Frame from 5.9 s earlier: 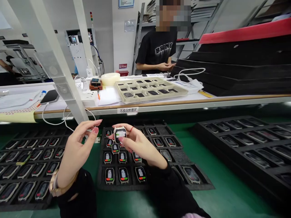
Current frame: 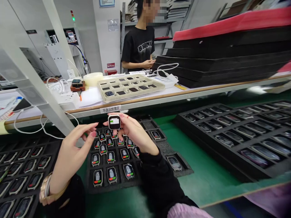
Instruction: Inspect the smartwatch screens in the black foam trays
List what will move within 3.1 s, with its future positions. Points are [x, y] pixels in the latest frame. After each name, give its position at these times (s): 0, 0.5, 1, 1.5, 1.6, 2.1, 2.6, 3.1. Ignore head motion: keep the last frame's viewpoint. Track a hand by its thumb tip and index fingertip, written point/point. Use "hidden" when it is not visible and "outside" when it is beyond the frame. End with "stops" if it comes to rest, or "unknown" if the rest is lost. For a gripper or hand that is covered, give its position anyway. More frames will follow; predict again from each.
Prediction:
silver smartwatch body: [114, 122] [113, 124] [113, 126] [112, 127] [112, 127] [112, 127] [112, 127] [118, 127]
left hand: [96, 134]/[97, 123] [114, 133]/[110, 113] [114, 132]/[111, 114] [112, 132]/[111, 114] [111, 132]/[111, 114] [110, 132]/[111, 115] [111, 133]/[111, 116] [116, 137]/[112, 116]
right hand: [118, 115]/[109, 116] [117, 117]/[108, 118] [115, 121]/[106, 118] [113, 133]/[107, 118] [112, 132]/[106, 118] [112, 131]/[106, 119] [113, 129]/[105, 120] [118, 138]/[114, 118]

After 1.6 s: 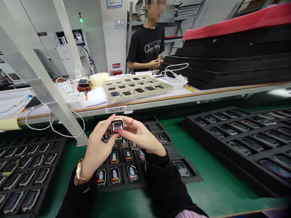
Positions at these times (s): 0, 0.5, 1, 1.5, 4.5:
silver smartwatch body: [117, 127] [117, 127] [117, 127] [123, 129] [115, 164]
left hand: [116, 132]/[117, 114] [114, 132]/[116, 115] [115, 133]/[117, 116] [120, 137]/[117, 116] outside
right hand: [117, 132]/[112, 118] [117, 132]/[111, 119] [118, 129]/[110, 120] [123, 138]/[119, 118] outside

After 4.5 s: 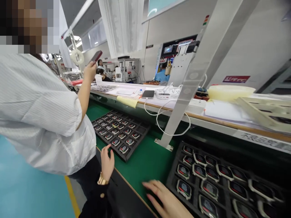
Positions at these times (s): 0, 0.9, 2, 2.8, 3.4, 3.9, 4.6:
left hand: [111, 150]/[111, 145] [115, 144]/[111, 138] [117, 142]/[110, 136] [118, 143]/[115, 136] [119, 142]/[116, 136] [119, 142]/[117, 136] [113, 137]/[109, 131]
right hand: [151, 195]/[142, 185] [123, 155]/[130, 142] [127, 157]/[134, 156] [132, 151]/[133, 145] [124, 150]/[126, 141] [125, 148]/[127, 141] unknown

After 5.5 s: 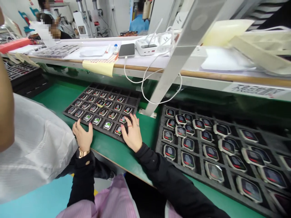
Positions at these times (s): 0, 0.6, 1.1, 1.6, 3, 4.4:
left hand: [90, 124]/[80, 119] [90, 124]/[80, 119] [96, 124]/[89, 118] [112, 121]/[111, 114] [103, 118]/[99, 111] [100, 117]/[97, 112]

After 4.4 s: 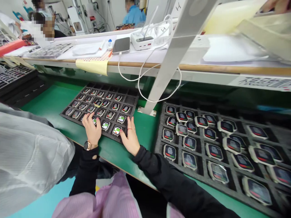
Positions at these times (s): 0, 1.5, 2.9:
left hand: [97, 119]/[94, 113] [83, 127]/[69, 120] [83, 134]/[75, 129]
right hand: [121, 130]/[128, 117] [114, 136]/[119, 121] [122, 154]/[119, 144]

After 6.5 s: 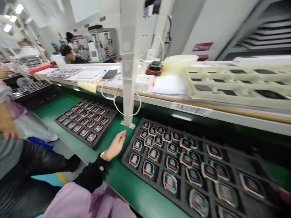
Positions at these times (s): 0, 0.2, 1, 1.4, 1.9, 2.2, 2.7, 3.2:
black foam watch tray with torn edge: [193, 165] [195, 170] [190, 163] [189, 164] [192, 164] stops
left hand: [125, 136]/[127, 131] [133, 133]/[135, 129] [136, 132]/[136, 125] [135, 143]/[133, 130] [132, 154]/[128, 136] [132, 153]/[129, 136] [132, 150]/[129, 136] [136, 146]/[137, 137]

